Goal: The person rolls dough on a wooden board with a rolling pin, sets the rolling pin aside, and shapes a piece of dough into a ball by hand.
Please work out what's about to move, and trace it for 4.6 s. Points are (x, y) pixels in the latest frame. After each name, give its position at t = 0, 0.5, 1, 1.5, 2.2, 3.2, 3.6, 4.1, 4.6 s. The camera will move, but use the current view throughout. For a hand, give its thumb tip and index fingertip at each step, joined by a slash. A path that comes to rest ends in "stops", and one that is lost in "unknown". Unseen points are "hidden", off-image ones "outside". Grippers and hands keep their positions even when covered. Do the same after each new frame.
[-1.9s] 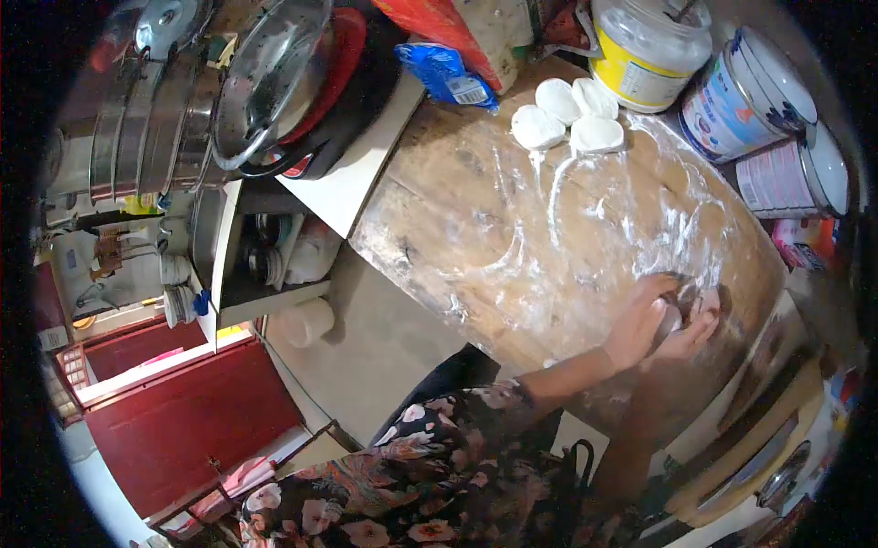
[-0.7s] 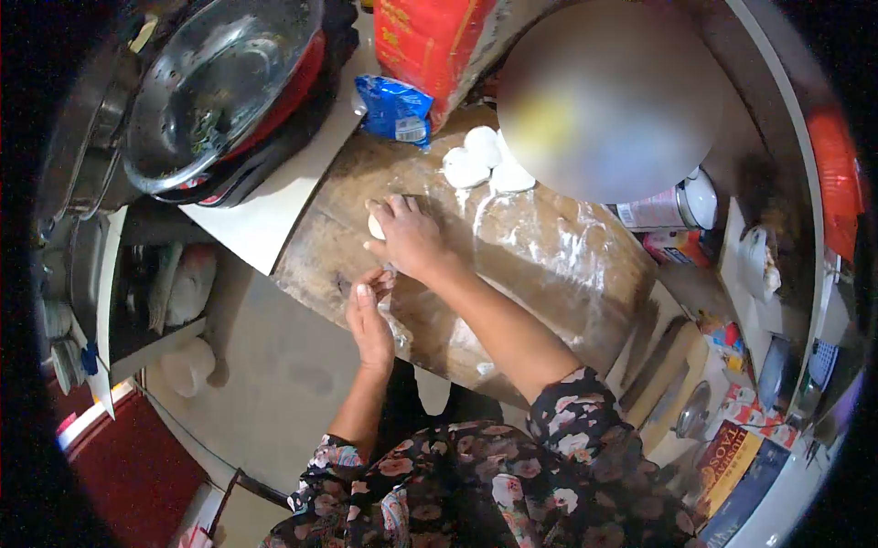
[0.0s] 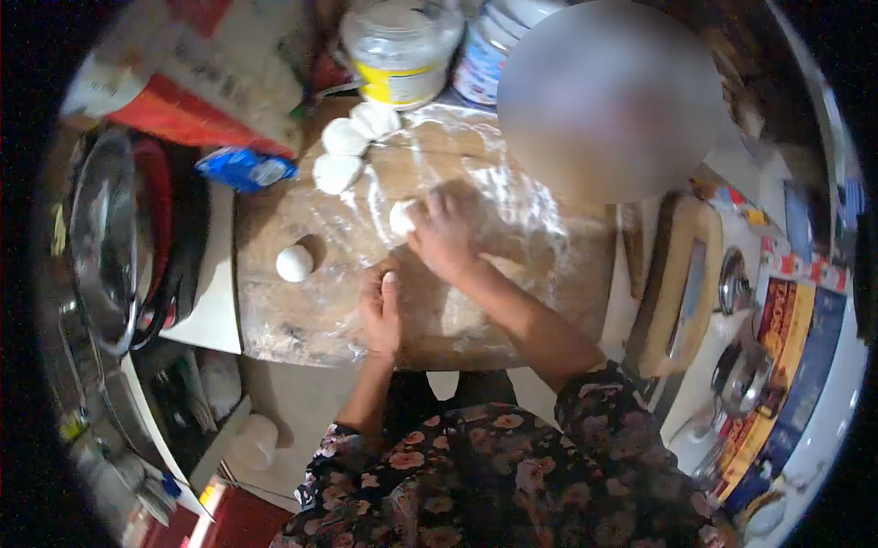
white dough piece: (406, 218) (432, 258) (393, 247) (392, 246) (391, 248) (462, 292) (463, 282) (453, 287) (453, 286)
left hand: (391, 275)/(394, 262) (448, 279)/(436, 239) (409, 258)/(397, 227) (405, 255)/(386, 223) (400, 263)/(383, 227) (468, 312)/(458, 296) (461, 289)/(449, 290) (458, 303)/(444, 293) (456, 293)/(442, 282)
right hand: (411, 234)/(412, 208) (526, 324)/(561, 295) (544, 259)/(572, 231) (498, 228)/(510, 191) (462, 283)/(451, 258) (459, 274)/(465, 261) (437, 244)/(445, 231) (443, 269)/(447, 259) (442, 272)/(443, 259)

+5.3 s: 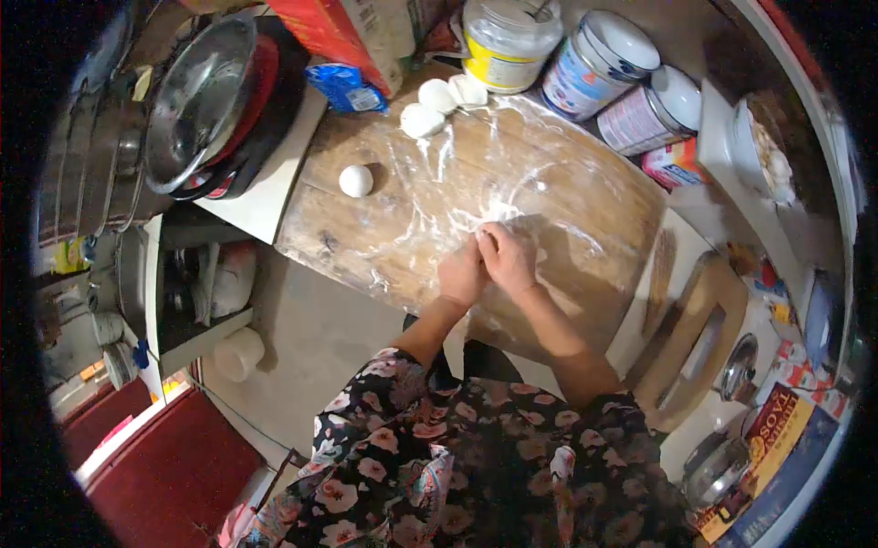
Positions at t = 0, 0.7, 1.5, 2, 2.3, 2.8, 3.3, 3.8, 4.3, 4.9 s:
white dough piece: (487, 256) (497, 259) (487, 262) (491, 253) (486, 259) (497, 260) (497, 274) (500, 270) (487, 236) (486, 237)
left hand: (488, 258)/(475, 242) (491, 239)/(483, 225) (488, 257)/(481, 248) (484, 255)/(477, 226) (485, 274)/(479, 252) (493, 259)/(489, 240) (495, 292)/(494, 273) (499, 277)/(496, 276) (483, 237)/(471, 229) (485, 243)/(474, 225)
right hand: (481, 234)/(486, 226) (519, 242)/(522, 239) (475, 238)/(483, 234) (482, 208)/(487, 203) (482, 239)/(488, 237) (494, 216)/(501, 218) (500, 243)/(504, 239) (498, 233)/(504, 231) (479, 200)/(490, 196) (478, 198)/(485, 195)

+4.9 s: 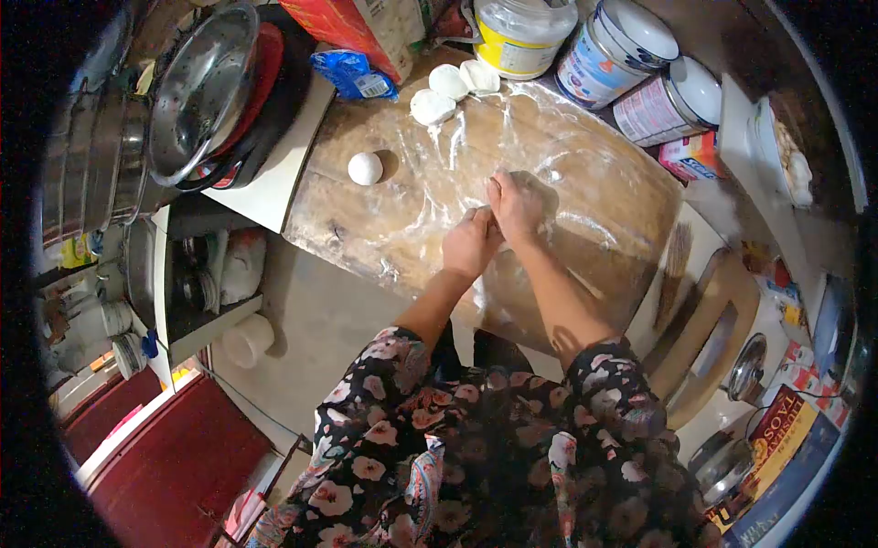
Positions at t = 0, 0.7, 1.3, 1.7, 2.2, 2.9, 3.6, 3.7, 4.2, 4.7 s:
white dough piece: (498, 227) (499, 234) (490, 244) (493, 250) (487, 229) (517, 274) (513, 267) (516, 267) (523, 246) (518, 236)
left hand: (497, 233)/(486, 215) (500, 240)/(491, 234) (493, 251)/(480, 250) (496, 260)/(484, 240) (489, 239)/(479, 226) (520, 240)/(512, 236) (509, 236)/(514, 218) (513, 240)/(513, 222) (514, 219)/(523, 197) (517, 198)/(522, 170)
right hand: (491, 187)/(498, 184) (492, 196)/(497, 188) (480, 209)/(490, 208) (484, 234)/(490, 224) (481, 195)/(490, 194) (519, 274)/(524, 259) (533, 264)/(533, 252) (525, 266)/(525, 253) (522, 259)/(529, 245) (520, 244)/(527, 230)

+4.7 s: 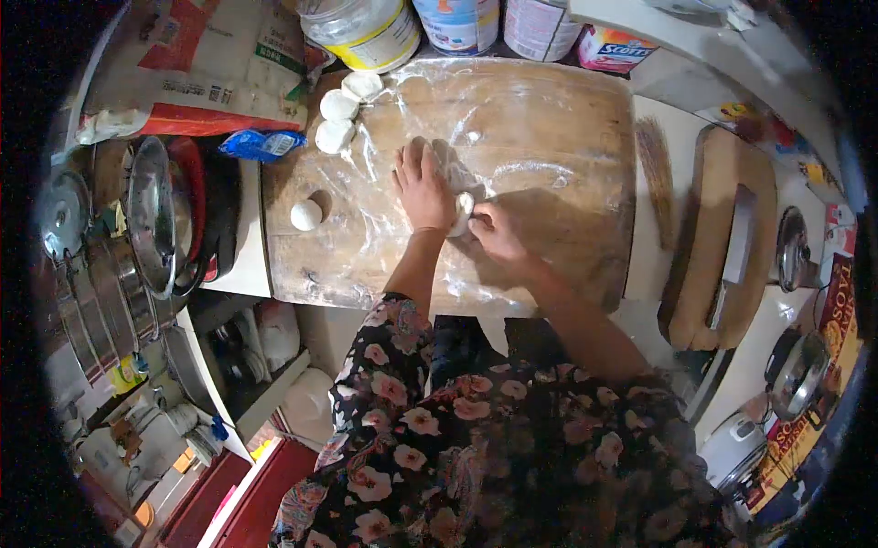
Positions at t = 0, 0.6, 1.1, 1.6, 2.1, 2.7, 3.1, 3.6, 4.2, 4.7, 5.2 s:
white dough piece: (457, 214) (452, 227) (459, 251) (443, 256) (450, 224) (459, 234) (468, 256) (451, 266) (467, 244) (477, 230) (495, 225)
left hand: (439, 178)/(429, 149) (439, 193)/(430, 168) (440, 232)/(435, 214) (422, 220)/(436, 204) (443, 199)/(439, 177) (449, 188)/(437, 167) (453, 231)/(448, 217) (434, 226)/(446, 214) (453, 217)/(452, 197) (469, 191)/(455, 164) (489, 191)/(481, 166)
right hand: (462, 220)/(465, 203) (470, 238)/(473, 225) (460, 256)/(455, 236) (457, 258)/(454, 241) (459, 244)/(462, 227) (467, 246)/(470, 227) (468, 259)/(463, 241) (466, 267)/(460, 249) (477, 252)/(477, 234) (478, 245)/(483, 225) (497, 236)/(500, 223)

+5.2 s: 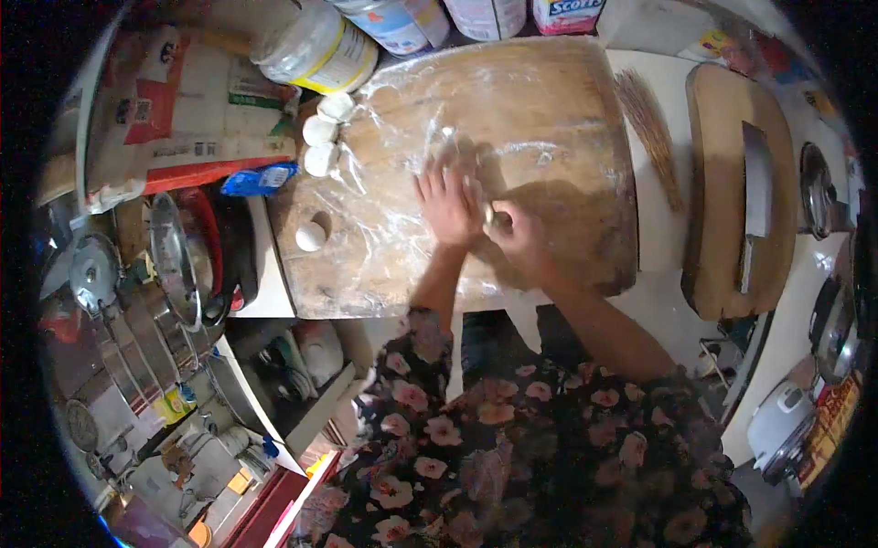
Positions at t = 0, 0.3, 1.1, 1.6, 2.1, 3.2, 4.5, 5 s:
white dough piece: (481, 215) (474, 221) (464, 231) (482, 198) (474, 184) (446, 188) (438, 192) (430, 202)
left hand: (467, 182)/(454, 159) (443, 182)/(442, 165) (451, 188)/(459, 177) (469, 160)/(466, 140) (472, 140)/(459, 113) (426, 160)/(418, 142) (427, 170)/(421, 155) (411, 169)/(424, 157)
right hand: (487, 226)/(489, 212) (476, 227)/(478, 208) (480, 231)/(481, 215) (476, 205)/(486, 192) (481, 199)/(485, 186) (449, 188)/(445, 173) (440, 195)/(437, 180) (444, 200)/(438, 187)

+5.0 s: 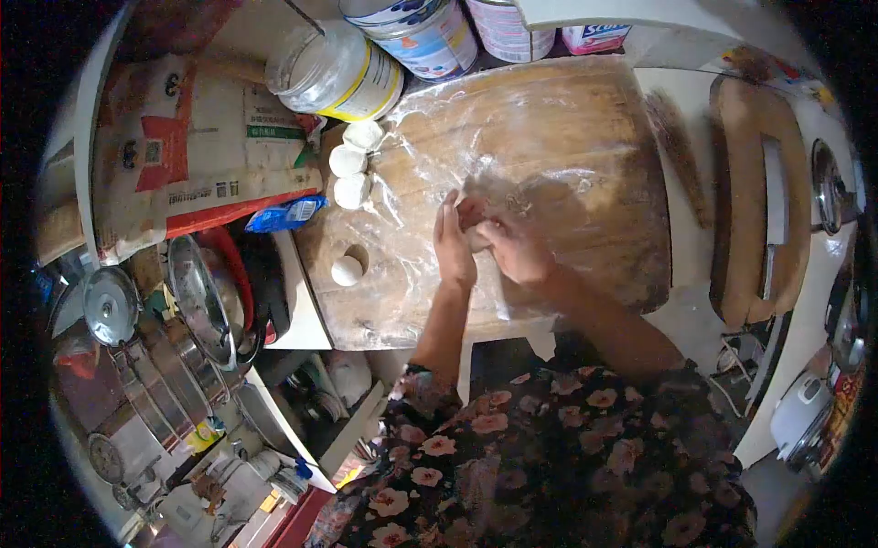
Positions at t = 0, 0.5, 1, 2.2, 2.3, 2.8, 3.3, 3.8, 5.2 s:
white dough piece: (476, 237) (492, 215) (496, 207) (518, 213) (515, 210) (521, 218) (516, 235) (504, 245) (477, 264)
left hand: (455, 204)/(465, 189) (480, 184)/(476, 162) (485, 161)/(471, 137) (511, 179)/(499, 154) (504, 171)/(495, 149) (508, 180)/(497, 157) (494, 208)/(496, 192) (497, 212)/(502, 197) (461, 251)/(452, 231)
right hand: (490, 234)/(483, 221) (490, 217)/(494, 199) (499, 220)/(502, 208) (524, 222)/(528, 207) (523, 221)/(525, 205) (527, 218)/(528, 207) (516, 242)/(513, 221) (511, 245)/(512, 226) (482, 265)/(477, 251)

